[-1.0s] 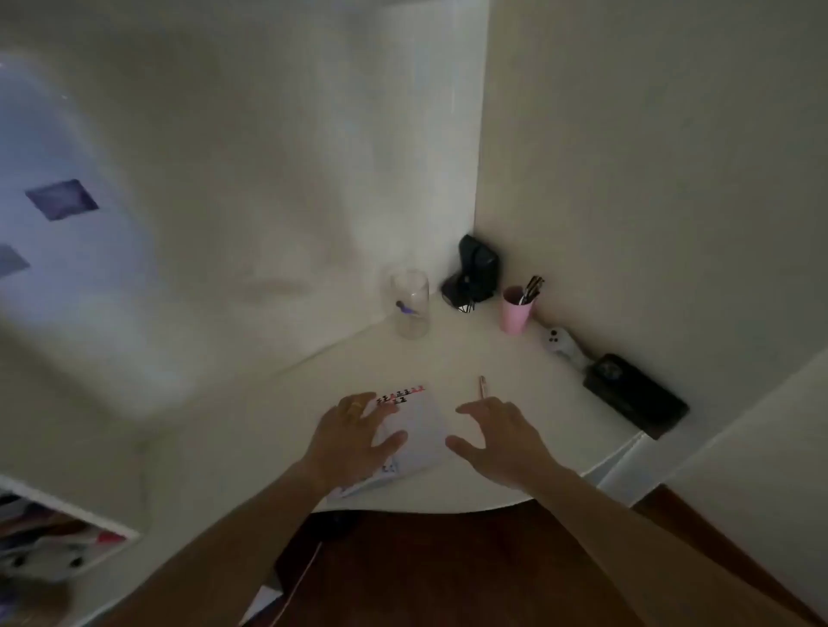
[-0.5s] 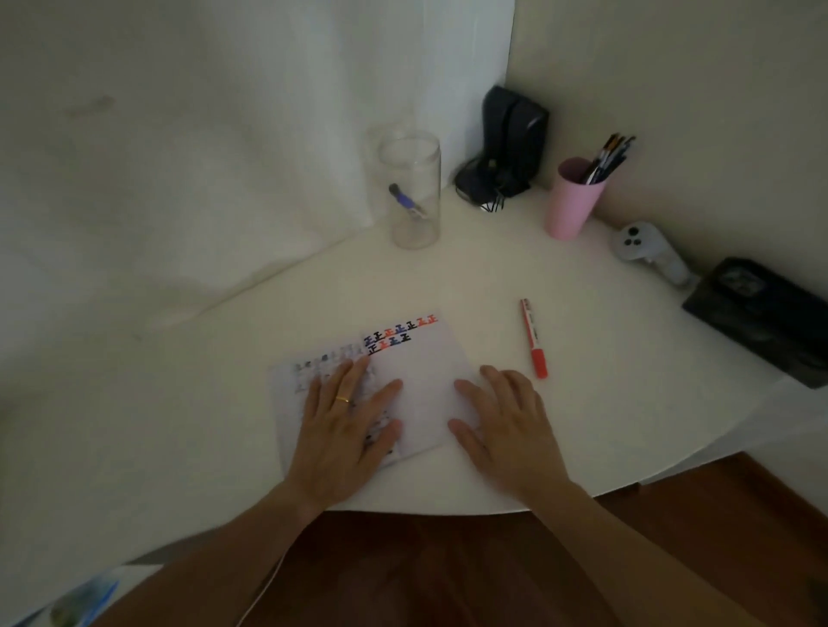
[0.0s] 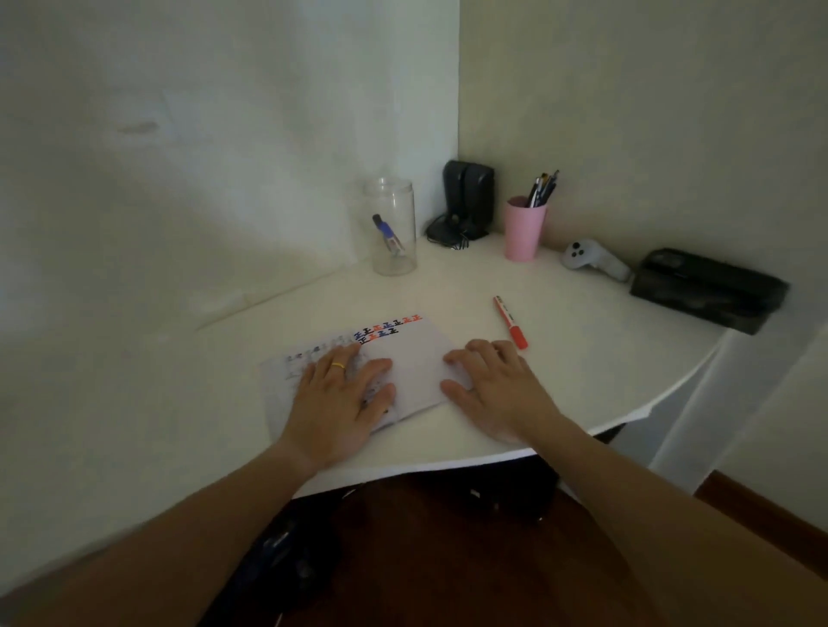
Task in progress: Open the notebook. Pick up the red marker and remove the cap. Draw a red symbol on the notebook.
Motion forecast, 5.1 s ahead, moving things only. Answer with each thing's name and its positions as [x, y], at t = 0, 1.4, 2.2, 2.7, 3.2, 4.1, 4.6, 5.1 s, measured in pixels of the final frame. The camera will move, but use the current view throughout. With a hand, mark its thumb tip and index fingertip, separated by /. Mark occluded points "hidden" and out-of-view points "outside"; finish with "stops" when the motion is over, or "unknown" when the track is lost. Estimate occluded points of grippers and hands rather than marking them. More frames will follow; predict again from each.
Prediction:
red marker: [508, 319] [405, 263] [404, 275] [427, 282] [440, 298] stops
red marker cap: [519, 337] [394, 294] [371, 309] [356, 319] [360, 322] stops
left hand: [387, 390]/[385, 371] [356, 299]/[361, 304] [366, 288]/[355, 318] [360, 313]/[375, 313] stops
right hand: [449, 381]/[451, 359] [392, 275]/[388, 269] [371, 283]/[370, 295] [399, 289]/[398, 290] [411, 311]/[408, 311] stops

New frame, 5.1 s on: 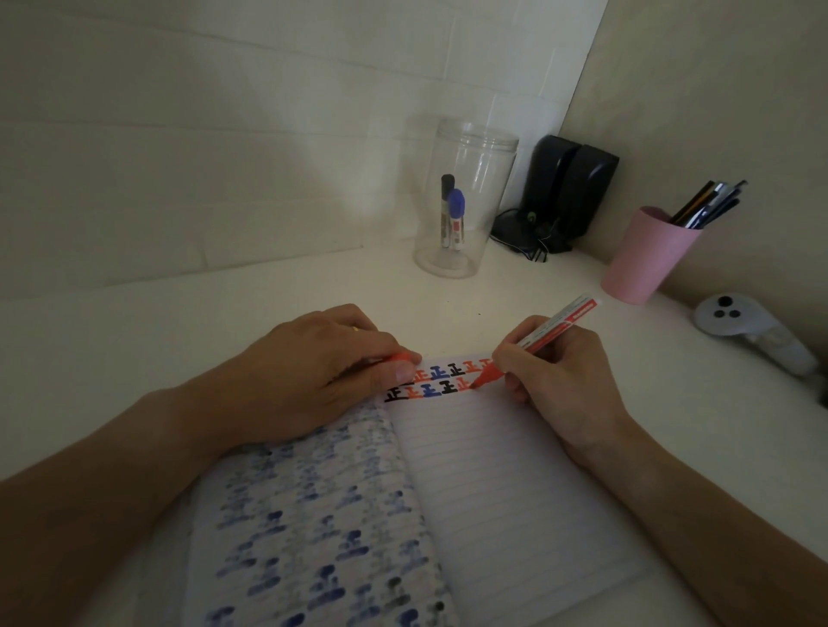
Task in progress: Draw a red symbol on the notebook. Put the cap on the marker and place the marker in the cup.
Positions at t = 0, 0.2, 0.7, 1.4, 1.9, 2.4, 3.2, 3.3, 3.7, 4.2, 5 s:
red marker: [537, 339] [557, 314] [514, 295] [469, 314] [462, 328] [439, 338] [517, 64] [529, 35] [479, 144] [463, 216] [463, 216]
red marker cap: [406, 357] [404, 356] [362, 309] [394, 314] [391, 333] [392, 319] outside outside [504, 100] [471, 187] [471, 187]
left hand: [408, 360]/[427, 353] [408, 356]/[427, 351] [374, 317]/[390, 303] [386, 320]/[422, 269] [395, 321]/[366, 355] [401, 327]/[389, 317] [363, 309]/[361, 280] [363, 312]/[361, 281] [360, 313]/[358, 286] [362, 315]/[362, 288] [393, 397]/[393, 359]
right hand: [498, 357]/[496, 364] [511, 323]/[509, 325] [513, 289]/[487, 279] [475, 310]/[445, 304] [471, 328]/[438, 315] [460, 349]/[452, 326] [535, 64]/outside [551, 40]/outside [490, 124]/[511, 90] [494, 116]/[492, 116] [475, 401]/[475, 373]

